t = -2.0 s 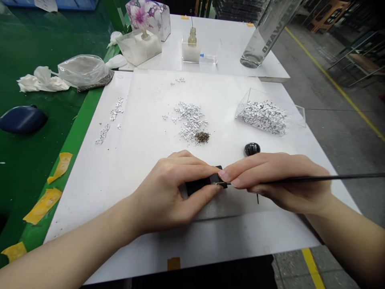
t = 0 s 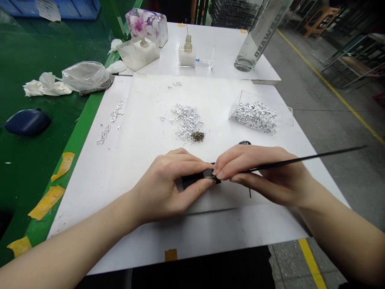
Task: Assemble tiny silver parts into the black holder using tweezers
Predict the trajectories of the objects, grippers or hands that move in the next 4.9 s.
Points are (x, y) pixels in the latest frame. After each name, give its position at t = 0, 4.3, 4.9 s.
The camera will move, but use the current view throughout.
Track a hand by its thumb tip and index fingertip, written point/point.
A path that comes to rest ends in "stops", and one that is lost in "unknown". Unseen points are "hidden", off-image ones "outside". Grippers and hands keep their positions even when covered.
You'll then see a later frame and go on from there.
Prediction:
black tweezers: (286, 162) (270, 166) (270, 166)
black holder with flat base: (200, 178) (224, 235) (219, 182)
left hand: (211, 181)/(225, 180) (235, 255)/(247, 246) (222, 188)/(233, 181)

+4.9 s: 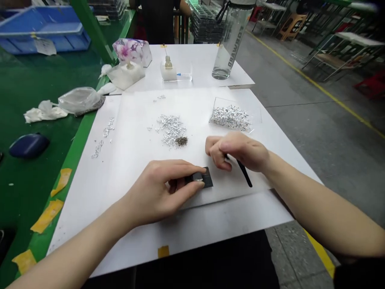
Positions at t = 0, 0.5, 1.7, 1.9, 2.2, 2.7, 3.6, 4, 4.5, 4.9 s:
black holder with flat base: (200, 179) (197, 179) (195, 175) (193, 178) stops
left hand: (199, 183)/(208, 176) (194, 181)/(204, 179) (191, 181)/(202, 163) (184, 172)/(197, 159) (135, 129)/(143, 116) (143, 140)/(154, 132) (172, 153)/(175, 149) (181, 167)/(191, 162) (193, 181)/(202, 168) (190, 179)/(197, 166)
right hand: (213, 148)/(230, 175) (201, 182)/(200, 177) (244, 90)/(243, 92) (251, 84)/(247, 86) (241, 95)/(236, 99) (211, 132)/(208, 139) (207, 145)/(203, 153) (207, 151)/(201, 154) (197, 150)/(199, 150) (202, 146)/(202, 151)

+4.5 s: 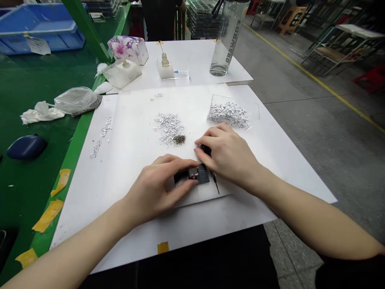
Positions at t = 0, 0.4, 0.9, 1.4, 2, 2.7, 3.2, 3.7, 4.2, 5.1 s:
black tweezers: (240, 158) (240, 158) (240, 158) (240, 158) (240, 158) hidden hidden (240, 159) (230, 87) (216, 130)
black holder with flat base: (192, 175) (191, 176) (190, 175) (190, 173) (186, 175) (187, 176) (188, 180) (187, 180) (185, 179) (187, 176)
left hand: (191, 179)/(200, 166) (189, 177)/(196, 164) (188, 172)/(192, 157) (188, 169)/(191, 156) (186, 170)/(193, 159) (189, 173)/(193, 167) (193, 183)/(198, 174) (190, 182)/(199, 173) (189, 180)/(200, 172) (193, 179)/(200, 170)
right hand: (196, 148)/(197, 148) (201, 144)/(201, 150) (208, 129)/(209, 132) (195, 156)/(189, 159) (191, 162)/(177, 161) (188, 166)/(184, 161) (199, 172)/(197, 168) (229, 155)/(221, 139) (206, 104)/(200, 107) (189, 142)/(184, 141)

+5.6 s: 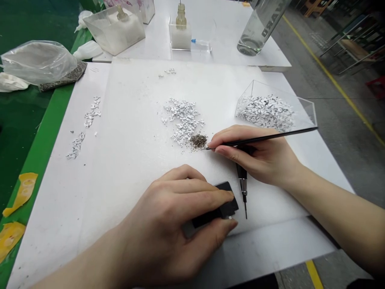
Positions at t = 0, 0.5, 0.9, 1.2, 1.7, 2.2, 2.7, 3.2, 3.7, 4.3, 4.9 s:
left hand: (228, 219)/(236, 206) (231, 218)/(240, 205) (233, 223)/(242, 211) (232, 219)/(243, 210) (233, 219)/(245, 210) (231, 219)/(240, 211) (231, 221)/(239, 214) (232, 222)/(237, 214) (230, 221)/(235, 214) (230, 214)/(238, 208) (230, 210)/(234, 214)

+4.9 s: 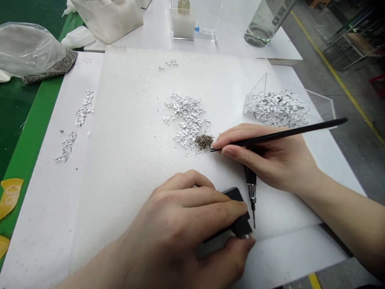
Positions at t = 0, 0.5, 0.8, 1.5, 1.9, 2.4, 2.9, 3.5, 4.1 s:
black tweezers: (278, 136) (278, 135) (316, 125) hidden hidden hidden hidden hidden hidden
black holder with flat base: (226, 215) (226, 216) (228, 216) (227, 226) stops
left hand: (244, 225)/(249, 229) (246, 231)/(249, 231) (240, 232)/(264, 224) (241, 230)/(258, 236) (238, 230)/(255, 233) (242, 232)/(251, 232) (240, 229)/(250, 233) (239, 227)/(254, 235) (241, 230)/(258, 236)
right hand: (222, 152)/(214, 149) (223, 152)/(215, 149) (253, 141)/(243, 145) (291, 254)/(278, 261) (283, 247)/(273, 251) (285, 248)/(273, 246) (285, 249)/(270, 246) (286, 256)/(267, 248) (295, 259)/(273, 252)

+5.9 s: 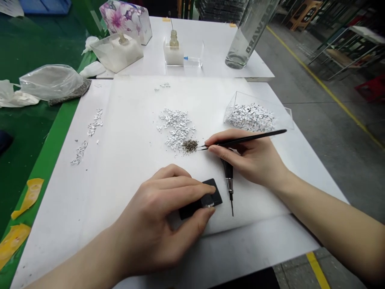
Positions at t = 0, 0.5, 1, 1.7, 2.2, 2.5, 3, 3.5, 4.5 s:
black tweezers: (244, 140) (244, 139) (246, 136) (283, 171) (280, 175) (279, 174) (281, 175) (276, 173) (274, 174)
left hand: (208, 207)/(222, 197) (206, 207)/(222, 195) (207, 206)/(220, 195) (208, 209)/(215, 208) (210, 210)/(222, 214) (210, 210)/(223, 215) (210, 212)/(221, 213) (210, 212)/(221, 212) (210, 211)/(225, 211)
right hand: (209, 148)/(206, 146) (209, 149)/(205, 147) (209, 147)/(207, 147) (235, 210)/(227, 205) (233, 209)/(225, 208) (234, 208)/(226, 206) (232, 208)/(225, 206) (236, 204)/(226, 204) (235, 208)/(227, 207)

